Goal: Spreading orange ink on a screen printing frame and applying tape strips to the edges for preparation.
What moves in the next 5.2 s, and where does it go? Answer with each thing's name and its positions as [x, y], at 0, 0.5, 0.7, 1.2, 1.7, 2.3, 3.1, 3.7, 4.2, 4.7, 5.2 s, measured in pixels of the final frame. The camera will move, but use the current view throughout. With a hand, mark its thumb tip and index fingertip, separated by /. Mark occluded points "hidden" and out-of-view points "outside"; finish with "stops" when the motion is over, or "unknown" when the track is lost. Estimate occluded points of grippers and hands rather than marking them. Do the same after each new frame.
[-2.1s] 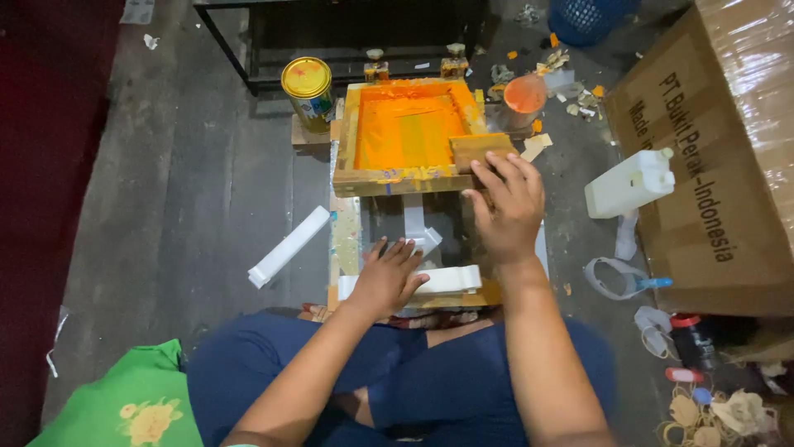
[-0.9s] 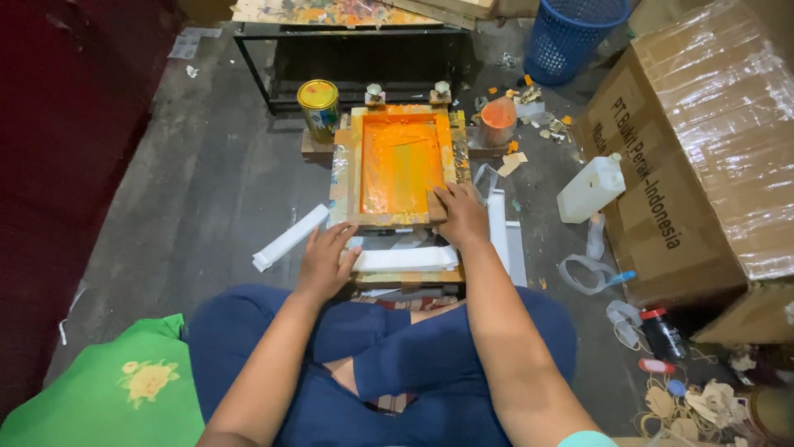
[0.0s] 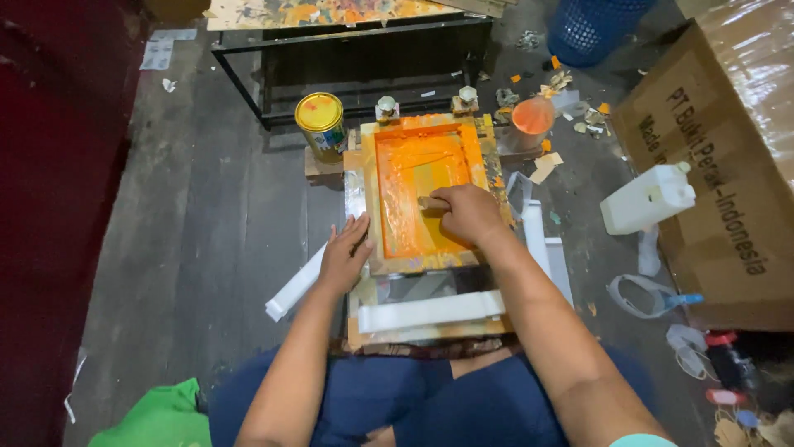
wooden squeegee: [440, 206] [432, 209] [431, 220] [427, 217] [426, 190] [428, 196] [427, 218] [426, 202] [428, 233] [420, 189] [426, 210]
left hand: [374, 237]/[369, 215] [379, 246]/[370, 220] [386, 254]/[372, 227] [389, 256]/[367, 223] [388, 241]/[368, 211] [388, 241]/[369, 211] [390, 264]/[368, 224] [395, 250]/[368, 211] [391, 277]/[370, 234] [390, 250]/[368, 210] [390, 257]/[369, 218]
right hand: [456, 215]/[435, 199] [438, 214]/[420, 201] [442, 219]/[422, 213] [439, 212]/[432, 219] [430, 203]/[420, 192] [434, 210]/[411, 185] [444, 217]/[429, 223] [435, 206]/[418, 194] [446, 233]/[422, 235] [430, 195]/[414, 183] [434, 218]/[418, 204]

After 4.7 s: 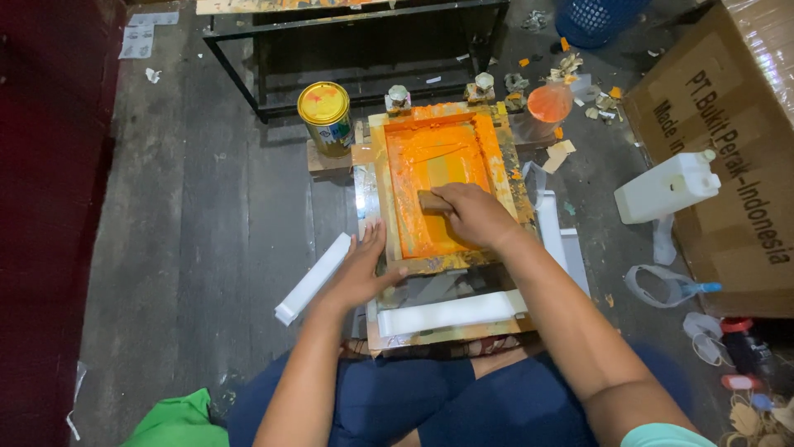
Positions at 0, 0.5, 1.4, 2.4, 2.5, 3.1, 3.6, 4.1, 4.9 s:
wooden squeegee: [442, 201] [447, 223] [450, 241] [445, 228] [446, 238] [443, 210] [444, 214] [447, 253] [439, 207]
left hand: [409, 271]/[382, 222] [410, 281]/[384, 232] [408, 304]/[387, 251] [409, 291]/[384, 235] [411, 298]/[384, 241] [410, 282]/[382, 230] [409, 272]/[382, 225] [413, 305]/[386, 250] [411, 269]/[382, 223]
right hand: [454, 209]/[434, 193] [457, 232]/[436, 215] [469, 242]/[439, 243] [453, 238]/[433, 216] [456, 251]/[435, 230] [455, 220]/[437, 202] [451, 230]/[435, 206] [459, 262]/[437, 251] [450, 217]/[434, 198]

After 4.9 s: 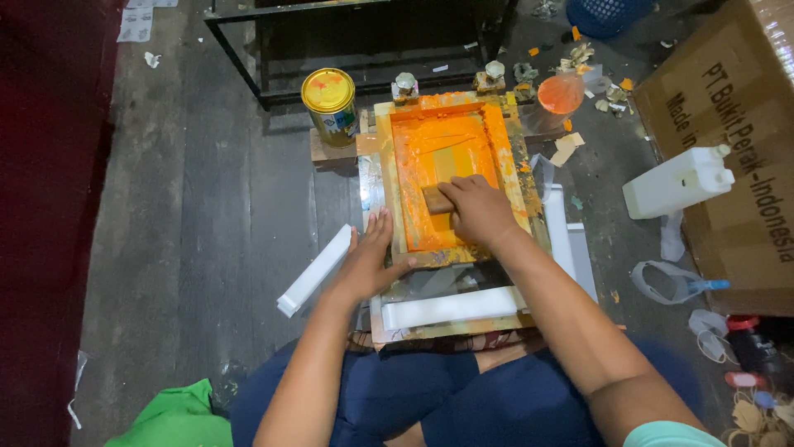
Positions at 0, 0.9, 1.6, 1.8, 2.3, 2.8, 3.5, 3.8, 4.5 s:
wooden squeegee: [447, 197] [450, 229] [451, 210] [450, 231] [450, 205] [450, 207] [452, 235] [449, 198] [450, 238]
left hand: [417, 260]/[387, 212] [416, 288]/[390, 232] [419, 273]/[389, 222] [419, 288]/[390, 232] [421, 271]/[388, 220] [421, 266]/[390, 217] [420, 287]/[394, 234] [419, 259]/[389, 213] [426, 298]/[394, 237]
right hand: [458, 207]/[441, 188] [464, 234]/[446, 224] [460, 224]/[445, 203] [466, 248]/[443, 221] [465, 215]/[447, 201] [460, 220]/[444, 197] [463, 242]/[447, 237] [462, 206]/[446, 187] [467, 251]/[445, 229]

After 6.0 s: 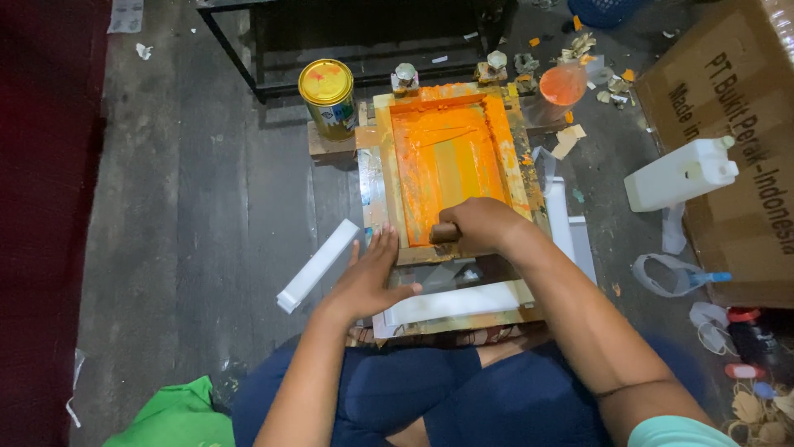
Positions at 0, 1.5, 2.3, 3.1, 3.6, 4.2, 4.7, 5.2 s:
wooden squeegee: [453, 233] [453, 201] [453, 237] [453, 202] [453, 227] [536, 218] [509, 227] [509, 229]
left hand: [423, 287]/[393, 229] [419, 261]/[388, 210] [421, 282]/[390, 225] [420, 265]/[387, 211] [413, 275]/[390, 220] [408, 273]/[387, 219] [413, 270]/[392, 227] [413, 267]/[391, 227]
right hand: [468, 240]/[444, 227] [467, 205]/[457, 200] [464, 244]/[446, 231] [465, 217]/[445, 192] [460, 236]/[445, 229] [549, 231]/[523, 198] [515, 247]/[487, 207] [499, 258]/[486, 214]

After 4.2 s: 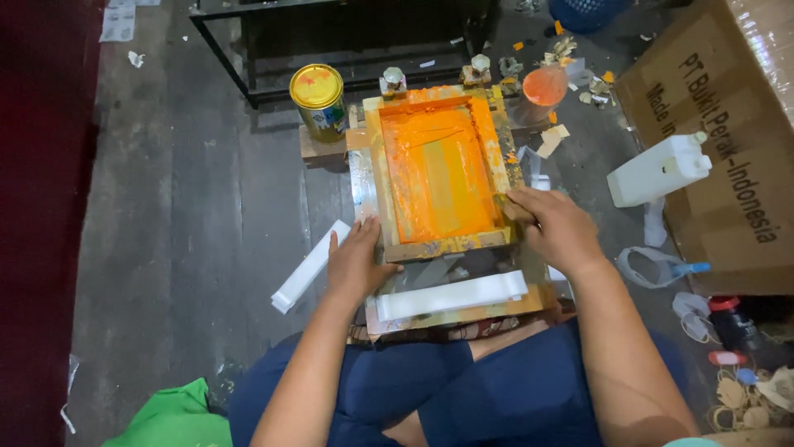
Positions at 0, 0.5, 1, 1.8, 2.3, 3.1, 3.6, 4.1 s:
wooden screen printing frame with orange ink: [438, 174] [438, 174] [439, 170] [439, 160] [440, 152] [442, 147] [441, 149] [446, 154]
wooden squeegee: [522, 214] [497, 223] [496, 225] [508, 205] [517, 183] [522, 176] [521, 177] [521, 183]
single translucent strip: hidden hidden hidden hidden [453, 240] [453, 240] [453, 240] [441, 255]
left hand: [399, 270]/[378, 218] [404, 267]/[383, 225] [404, 264]/[381, 225] [402, 251]/[375, 211] [402, 243]/[378, 213] [459, 287]/[447, 261] [468, 290]/[456, 266] [439, 294]/[444, 276]
right hand: [535, 226]/[510, 194] [503, 242]/[476, 204] [487, 254]/[474, 211] [493, 239]/[480, 196] [496, 222]/[499, 187] [498, 214]/[509, 177] [496, 215]/[507, 179] [493, 222]/[503, 184]

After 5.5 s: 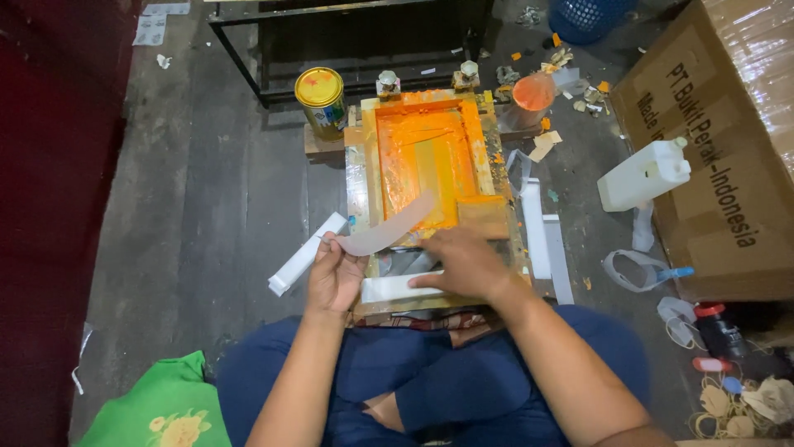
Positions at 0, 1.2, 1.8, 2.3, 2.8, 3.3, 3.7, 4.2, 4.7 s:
single translucent strip: [391, 230] [458, 253] [429, 247] [391, 240] [378, 238] [371, 234] [370, 233] [352, 259] [355, 258]
left hand: [333, 241]/[332, 236] [397, 256]/[395, 257] [362, 246]/[366, 234] [330, 241]/[329, 225] [311, 245]/[309, 229] [307, 243]/[303, 224] [340, 231]/[348, 212] [393, 252]/[401, 236] [391, 252]/[394, 242]
right hand: [411, 284]/[424, 245] [394, 252]/[388, 242] [406, 242]/[400, 229] [410, 242]/[405, 230] [419, 238]/[410, 228] [428, 229]/[415, 222] [432, 230]/[420, 218] [414, 256]/[407, 243] [418, 253]/[414, 243]

